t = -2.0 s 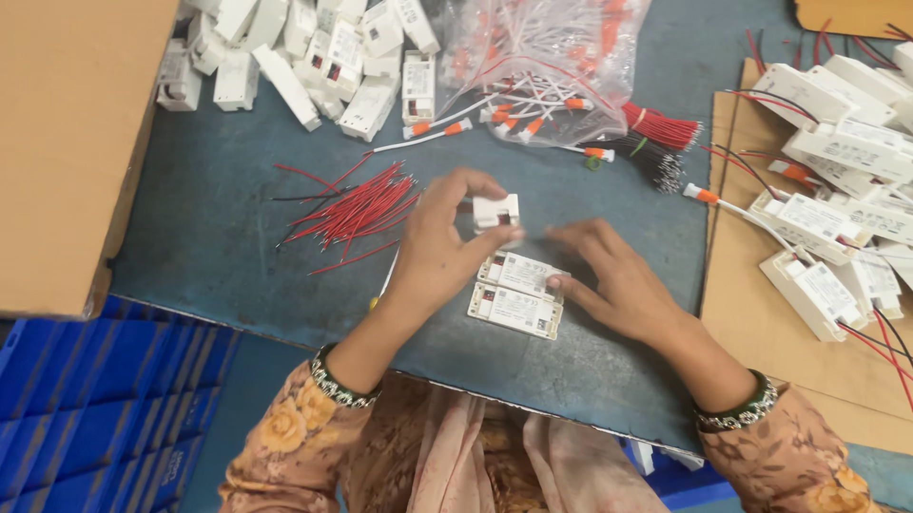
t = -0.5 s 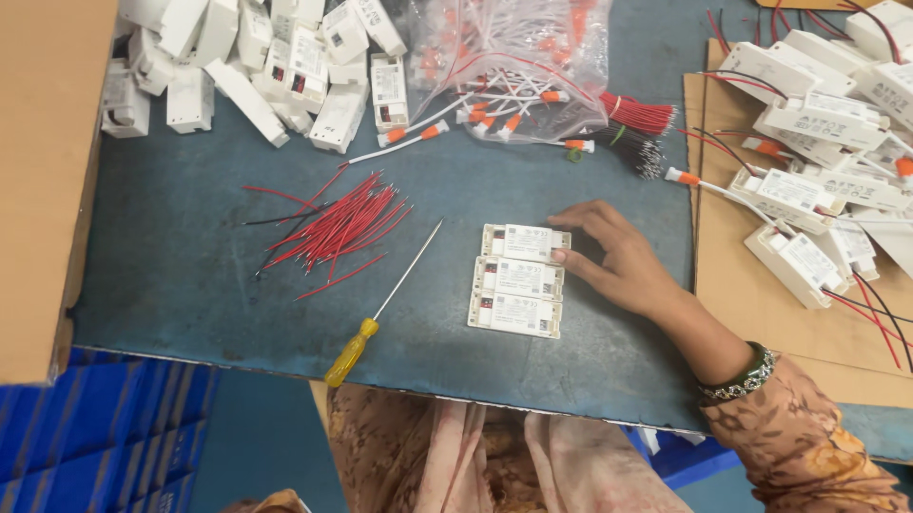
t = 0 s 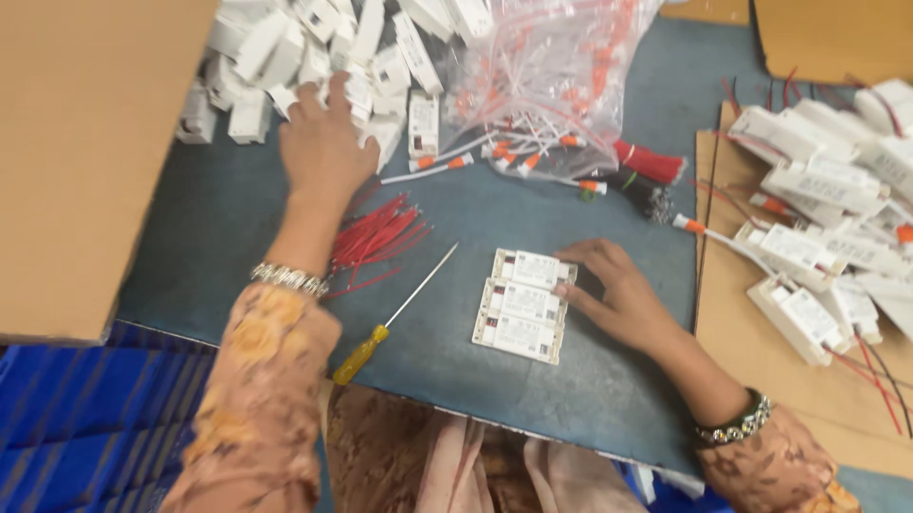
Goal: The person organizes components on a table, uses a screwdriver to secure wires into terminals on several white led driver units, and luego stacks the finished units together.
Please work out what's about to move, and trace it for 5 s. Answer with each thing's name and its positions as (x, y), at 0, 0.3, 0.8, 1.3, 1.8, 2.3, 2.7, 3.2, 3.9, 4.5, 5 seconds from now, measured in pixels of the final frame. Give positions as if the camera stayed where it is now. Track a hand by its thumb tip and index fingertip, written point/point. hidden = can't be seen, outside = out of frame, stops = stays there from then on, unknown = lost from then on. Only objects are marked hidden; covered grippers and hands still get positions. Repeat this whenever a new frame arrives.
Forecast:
white LED driver: hidden hidden (370, 134) (548, 242) (549, 239) (549, 239) (540, 246) (533, 267) stops
white LED driver: hidden hidden (339, 113) (543, 221) (536, 207) (574, 208) (558, 222) (541, 232) stops
white LED driver: (424, 125) (424, 125) (424, 125) (424, 125) (424, 125) (424, 125) (424, 125) (424, 125) (418, 100) (422, 104) (397, 97)
left hand: (372, 140)/(339, 72) (363, 97)/(345, 48) (364, 142)/(327, 79) (529, 247)/(553, 186) (525, 229)/(534, 180) (552, 224)/(575, 183) (526, 226)/(549, 219) (394, 137)/(364, 108) (442, 107)/(391, 50) (422, 127)/(416, 79) (379, 72)/(358, 59)
right hand: (558, 293)/(559, 259) (558, 290)/(559, 256) (559, 284)/(558, 252) (589, 257)/(598, 232) (594, 250)/(599, 229) (593, 250)/(598, 229) (593, 249)/(600, 227) (591, 248)/(596, 227) stops

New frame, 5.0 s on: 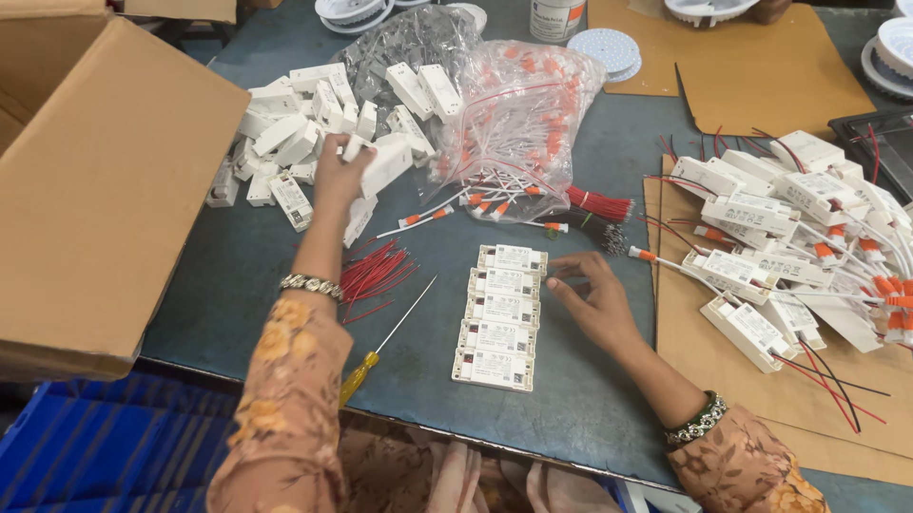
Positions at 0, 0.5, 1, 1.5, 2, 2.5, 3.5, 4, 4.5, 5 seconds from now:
white LED driver: (494, 368) (494, 368) (494, 368) (494, 368) (494, 368) (494, 368) (494, 368) (488, 409) (493, 407) (493, 402)
white LED driver: (498, 338) (498, 338) (498, 338) (498, 338) (498, 338) (498, 338) (498, 338) (490, 376) (495, 373) (494, 368)
white LED driver: (504, 309) (504, 309) (504, 309) (504, 309) (504, 309) (504, 309) (504, 309) (504, 309) (504, 309) (488, 335)
white LED driver: (505, 284) (505, 284) (505, 284) (505, 284) (505, 284) (505, 284) (505, 284) (505, 284) (505, 284) (483, 306)
white LED driver: (512, 259) (512, 259) (512, 259) (512, 259) (512, 259) (512, 259) (512, 259) (496, 286) stops
white LED driver: (385, 168) (441, 205) (500, 244) (512, 233) (514, 254) (513, 257) (513, 257) (500, 262) stops
white LED driver: (385, 152) (499, 310) (570, 253) (564, 248) (549, 243) (526, 221) (499, 236) (492, 240) stops
left hand: (374, 153)/(358, 145) (485, 279)/(489, 274) (473, 238)/(477, 224) (485, 225)/(490, 218) (487, 249)/(496, 243) (469, 269)/(472, 241) (497, 403)/(513, 325) (506, 433)/(524, 401) (509, 432)/(522, 394) (441, 348)/(445, 302)
right hand: (553, 284)/(554, 266) (522, 326)/(529, 283) (568, 276)/(590, 243) (565, 270)/(582, 240) (553, 254)/(560, 232) (533, 220)/(542, 218) (527, 250)/(533, 223) (502, 264)/(503, 228) (523, 263)/(524, 231) (542, 339)/(534, 298)

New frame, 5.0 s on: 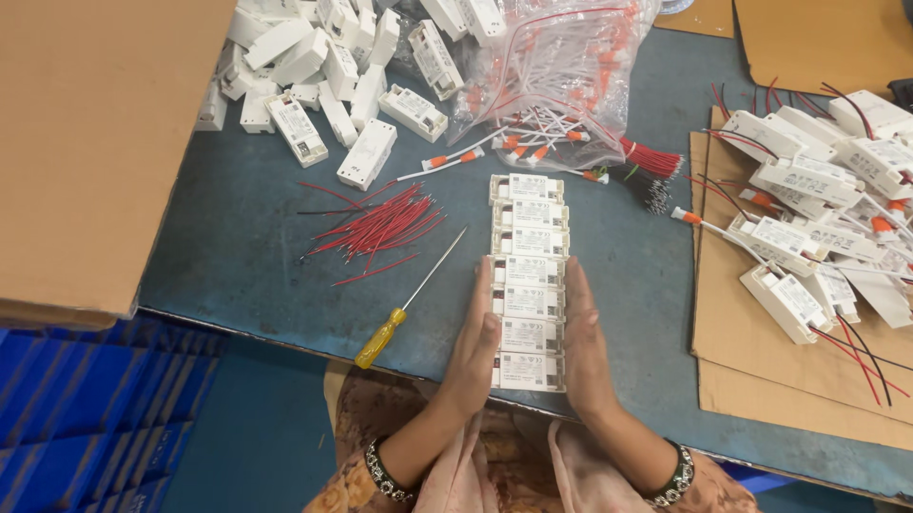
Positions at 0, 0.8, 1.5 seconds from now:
left hand: (489, 316)/(482, 263) (467, 209)/(463, 185) (545, 160)/(543, 143)
right hand: (597, 311)/(575, 263) (604, 221)/(579, 197) (615, 232)/(597, 213)

